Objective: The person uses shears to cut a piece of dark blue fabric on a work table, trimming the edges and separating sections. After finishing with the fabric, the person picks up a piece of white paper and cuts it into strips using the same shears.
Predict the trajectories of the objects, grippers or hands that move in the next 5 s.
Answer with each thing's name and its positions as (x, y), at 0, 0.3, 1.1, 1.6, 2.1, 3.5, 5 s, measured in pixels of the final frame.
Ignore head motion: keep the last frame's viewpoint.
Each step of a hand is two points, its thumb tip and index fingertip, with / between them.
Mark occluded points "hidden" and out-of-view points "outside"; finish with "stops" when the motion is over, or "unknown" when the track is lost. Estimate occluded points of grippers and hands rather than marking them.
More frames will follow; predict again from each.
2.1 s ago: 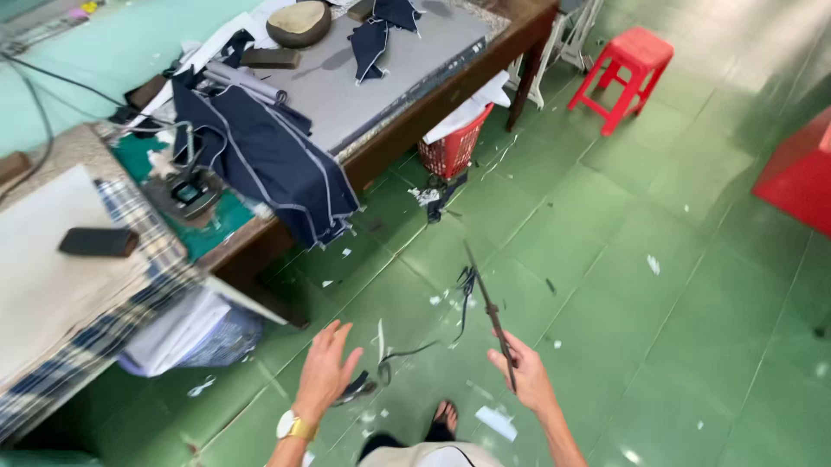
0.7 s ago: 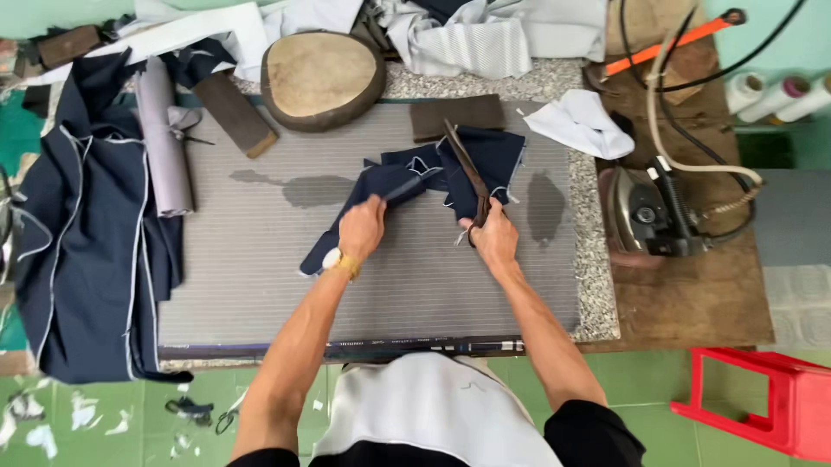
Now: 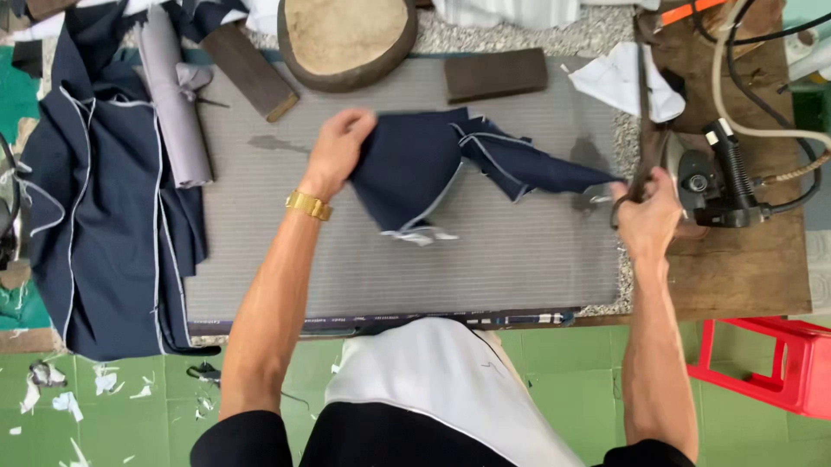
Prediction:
large dark metal shears: (645, 136) (571, 200) (468, 221) (486, 250) (441, 223) (292, 267) (355, 282)
large navy fabric panel with white edging: (405, 166) (367, 193) (287, 184) (322, 191) hidden (325, 200) (325, 200)
large navy fabric panel with chalk marks: (552, 171) (528, 181) (509, 195) stops
left hand: (371, 116)/(367, 121) (323, 206)/(308, 197) (236, 179)/(244, 190) (299, 161)/(293, 174) unknown
right hand: (613, 187)/(645, 170) (544, 239)/(568, 227) (470, 269)/(473, 242) (471, 270)/(476, 253) (433, 252)/(433, 238) (309, 286)/(317, 291) (374, 302)/(382, 295)

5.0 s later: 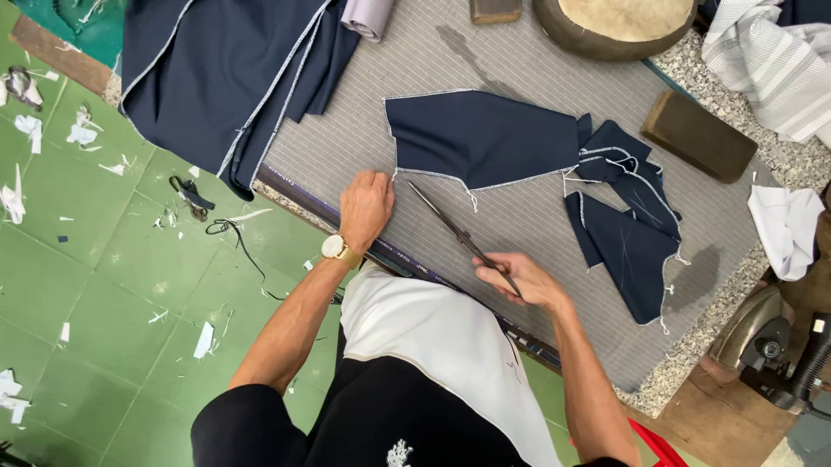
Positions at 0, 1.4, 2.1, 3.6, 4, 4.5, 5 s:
large dark metal shears: (464, 239) (539, 242) (601, 260) (531, 273) (529, 260) (578, 292) (557, 307)
large navy fabric panel with white edging: (478, 137) (478, 137) (483, 135) (385, 201) (385, 197) (454, 105) (467, 102)
left hand: (389, 186)/(385, 186) (463, 235)/(472, 214) (477, 181)/(479, 143) (480, 211)/(484, 192) (479, 217)/(481, 190) (509, 112)/(522, 81) (542, 219)/(546, 215)
right hand: (478, 272)/(475, 265) (556, 282)/(553, 267) (602, 298)/(594, 285) (541, 315)/(529, 304) (533, 299)/(526, 288) (575, 333)/(563, 319) (555, 347)/(545, 334)

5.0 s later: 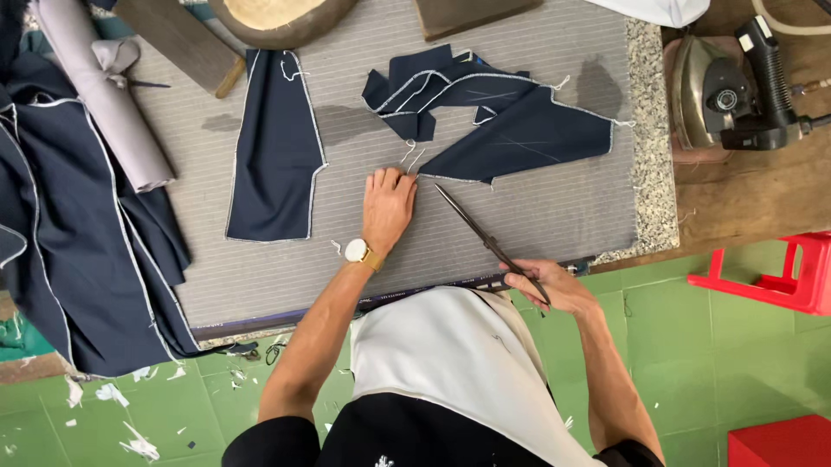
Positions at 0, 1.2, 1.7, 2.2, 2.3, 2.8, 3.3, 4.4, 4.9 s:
large dark metal shears: (490, 243) (485, 233) (446, 221) (500, 201) (521, 194) (490, 231) (476, 244) (440, 250) (483, 247)
narrow navy fabric strip: hidden (398, 145) (398, 145) (398, 145) (398, 145) (353, 230) (335, 239) (331, 244) (258, 104)
left hand: (415, 187)/(414, 181) (383, 205)/(378, 210) (375, 218)/(370, 221) (403, 165)/(383, 169) (397, 168)/(386, 173) (317, 252)/(315, 246) (333, 259)/(324, 243) (363, 234)/(357, 236) (321, 141)/(309, 127)
right hand: (508, 280)/(503, 269) (507, 271)/(498, 259) (467, 255)/(465, 244) (520, 233)/(514, 229) (532, 226)/(527, 221) (520, 265)/(508, 257) (502, 276)/(496, 264) (465, 280)/(460, 272) (505, 282)/(498, 269)

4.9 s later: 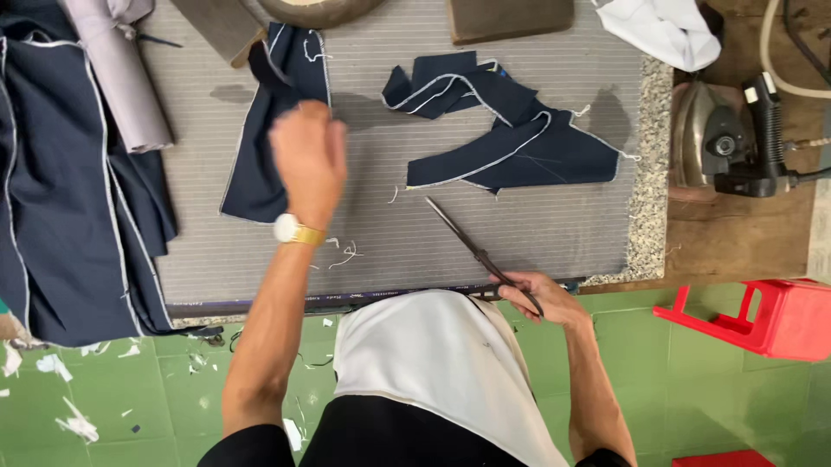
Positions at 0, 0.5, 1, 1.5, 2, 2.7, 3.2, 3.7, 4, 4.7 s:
large dark metal shears: (482, 256) (548, 246) (468, 256) (453, 235) (441, 249) (437, 248) (477, 249) (511, 244) (497, 244) (405, 232)
narrow navy fabric strip: (275, 80) (297, 97) (297, 97) (297, 97) (297, 97) (297, 97) hidden hidden hidden hidden
narrow navy fabric strip: (465, 157) (419, 163) (340, 218) (336, 223) (336, 223) (336, 218) (299, 115) (303, 119) (303, 119) hidden
small triangular navy fabric piece: hidden hidden hidden hidden (432, 160) (432, 160) (432, 160) (434, 149) (329, 206) (293, 240)
left hand: (340, 128)/(330, 111) (406, 214)/(398, 182) (352, 263)/(332, 244) (372, 258)/(354, 231) (371, 257)/(354, 229) (374, 251)/(357, 220) (349, 156)/(323, 127) (419, 143)/(420, 143) (300, 208)/(301, 206) (330, 252)/(314, 232)
right hand: (500, 292)/(492, 279) (559, 279)/(543, 276) (493, 291)/(485, 279) (471, 272)/(468, 261) (460, 287)/(457, 268) (442, 290)/(451, 271) (482, 289)/(483, 268) (518, 289)/(513, 271) (509, 290)/(502, 273) (423, 265)/(424, 254)

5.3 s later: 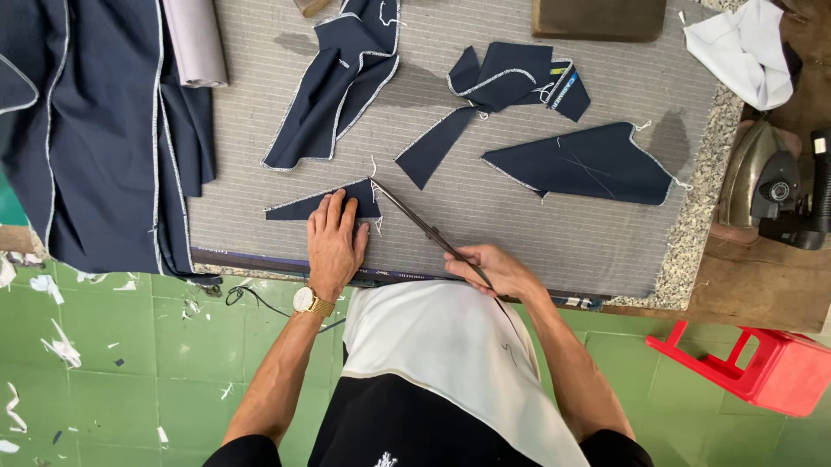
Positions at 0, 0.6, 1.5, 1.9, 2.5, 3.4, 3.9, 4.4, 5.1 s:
large dark metal shears: (432, 233) (489, 239) (525, 241) (531, 226) (487, 236) (449, 242) (445, 230) (493, 253) (518, 239)
small triangular navy fabric piece: (332, 202) (324, 197) (333, 36) (333, 36) hidden hidden hidden hidden hidden
small triangular navy fabric piece: (432, 148) (432, 148) (432, 148) (437, 134) (336, 213) (328, 221) (334, 213) (319, 50) (310, 100)
small rounded navy fabric piece: (464, 71) (464, 71) (464, 71) (464, 71) (464, 71) (464, 71) (464, 71) (464, 71) (362, 185)
left hand: (366, 223)/(355, 199) (348, 199)/(350, 191) (356, 262)/(336, 271) (462, 192)/(449, 151) (367, 241)/(353, 216) (371, 239)/(360, 212) (348, 221)/(344, 201) (375, 108)/(365, 73) (361, 224)/(360, 203)
right hand: (449, 266)/(446, 262) (504, 286)/(498, 268) (533, 283)/(525, 270) (541, 275)/(535, 254) (505, 282)/(498, 263) (472, 277)/(465, 271) (458, 272)/(457, 257) (509, 297)/(506, 278) (531, 283)/(522, 267)

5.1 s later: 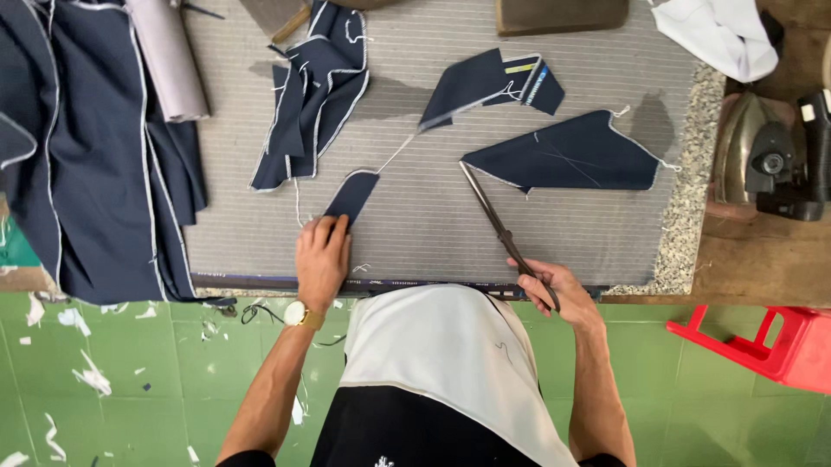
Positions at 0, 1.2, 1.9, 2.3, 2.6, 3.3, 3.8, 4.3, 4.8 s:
large dark metal shears: (505, 236) (435, 241) (442, 231) (502, 246) (526, 244) (462, 246) (459, 237) (440, 245) (472, 245)
small rounded navy fabric piece: (351, 197) (334, 213) (325, 191) (276, 81) stops
navy fabric rectangle with yellow stripe: (474, 86) (474, 86) (474, 86) (490, 96) (486, 99) (340, 214) (335, 212) (342, 208) (347, 169)
navy fabric rectangle with blue stripe: (544, 88) (544, 88) (544, 88) (544, 88) (544, 88) (441, 136) stops
left hand: (350, 236)/(346, 216) (325, 249)/(327, 236) (314, 206)/(319, 200) (427, 131)/(418, 96) (420, 134)/(425, 126) (350, 266)/(339, 250) (354, 252)/(348, 232) (358, 252)/(355, 227) (334, 193)/(338, 185)
right hand: (521, 280)/(513, 264) (454, 274)/(453, 266) (459, 268)/(456, 257) (516, 287)/(508, 274) (533, 285)/(525, 273) (484, 283)/(477, 270) (480, 275)/(476, 262) (447, 292)/(453, 264) (486, 286)/(485, 267)

